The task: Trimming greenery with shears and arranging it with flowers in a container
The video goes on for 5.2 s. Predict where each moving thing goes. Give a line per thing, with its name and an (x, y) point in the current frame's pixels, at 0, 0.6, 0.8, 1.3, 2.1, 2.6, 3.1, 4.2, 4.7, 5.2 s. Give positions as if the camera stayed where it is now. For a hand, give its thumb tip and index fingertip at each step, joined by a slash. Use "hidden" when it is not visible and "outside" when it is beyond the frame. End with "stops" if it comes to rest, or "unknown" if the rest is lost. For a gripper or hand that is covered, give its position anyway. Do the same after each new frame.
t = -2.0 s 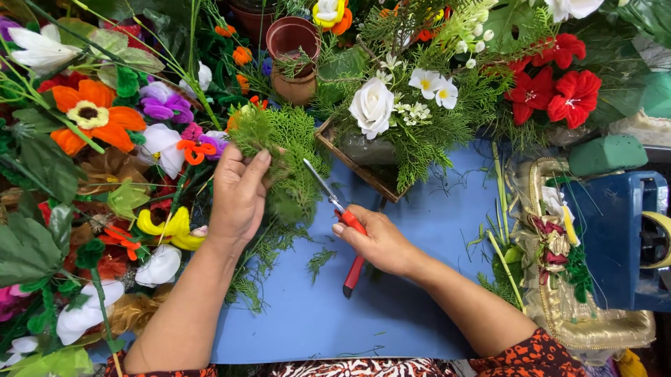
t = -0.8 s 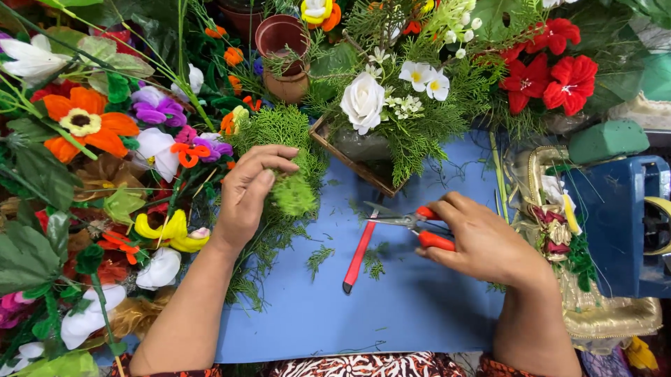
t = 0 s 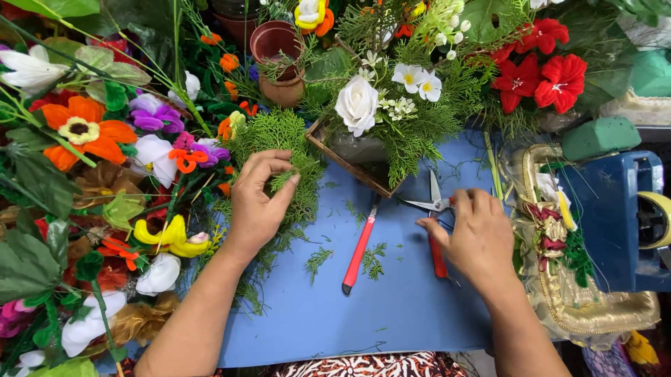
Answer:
red utility knife: (361, 248) (341, 255) (335, 260) (505, 132) (441, 121) (444, 130) (438, 133) (445, 131) (436, 133) (423, 130)
small green cypress sprig: (285, 182) (284, 184) (285, 186) (306, 201) (294, 190) (294, 186) (293, 181) (328, 190) (338, 161) (335, 159)
left hand: (295, 177)/(292, 168) (296, 182)/(303, 174) (299, 182)/(308, 173) (303, 203)/(311, 160) (309, 184)/(304, 158) (312, 184)/(300, 158) (311, 182)/(299, 160) (334, 181)/(338, 178) (345, 154)/(349, 144) (347, 151)/(345, 141)
right hand: (421, 224)/(454, 194) (361, 239)/(357, 237) (355, 244)/(353, 241) (435, 164)/(432, 151) (409, 129)/(410, 126) (413, 133)/(409, 128) (409, 138)/(410, 130) (410, 136)/(412, 129) (401, 139)/(404, 131) (396, 139)/(395, 131)

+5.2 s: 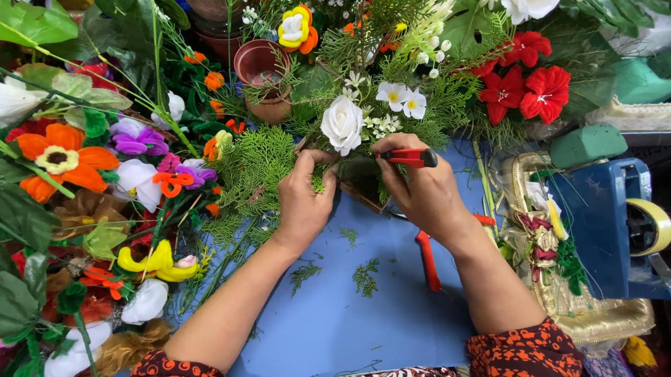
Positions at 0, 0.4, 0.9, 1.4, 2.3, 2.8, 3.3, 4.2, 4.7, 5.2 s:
red utility knife: (404, 156) (391, 155) (424, 153) (420, 152) (423, 153) (426, 153) (429, 151) (420, 149) stops
small green cypress sprig: (321, 178) (320, 175) (329, 182) (339, 181) (352, 184) (352, 183) (354, 181) (360, 175) (361, 177) (355, 164)
left hand: (334, 170)/(331, 160) (334, 166)/(329, 159) (345, 168)/(340, 162) (350, 167)/(345, 163) (354, 170)/(357, 163) (354, 167)/(357, 161) (356, 166)/(359, 159) (359, 168)/(358, 158) (369, 176)/(361, 148) (362, 167)/(361, 156)
right hand: (380, 159)/(379, 151) (374, 162)/(373, 152) (395, 155)/(395, 148) (390, 157)/(390, 146) (394, 153)/(393, 144) stops

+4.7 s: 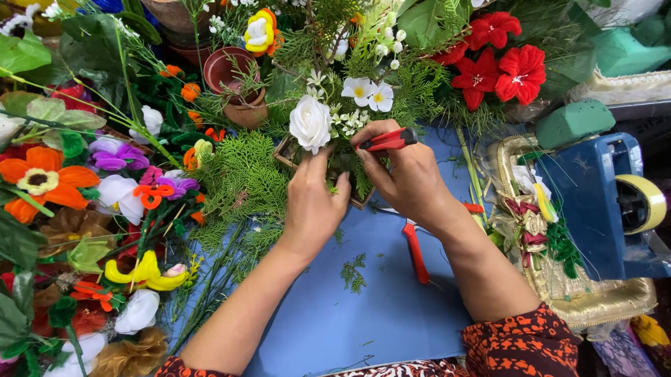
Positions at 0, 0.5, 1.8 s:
small green cypress sprig: (335, 174) (329, 161) (312, 163)
left hand: (344, 172)/(333, 145) (336, 164)/(334, 153) (322, 160)/(314, 164)

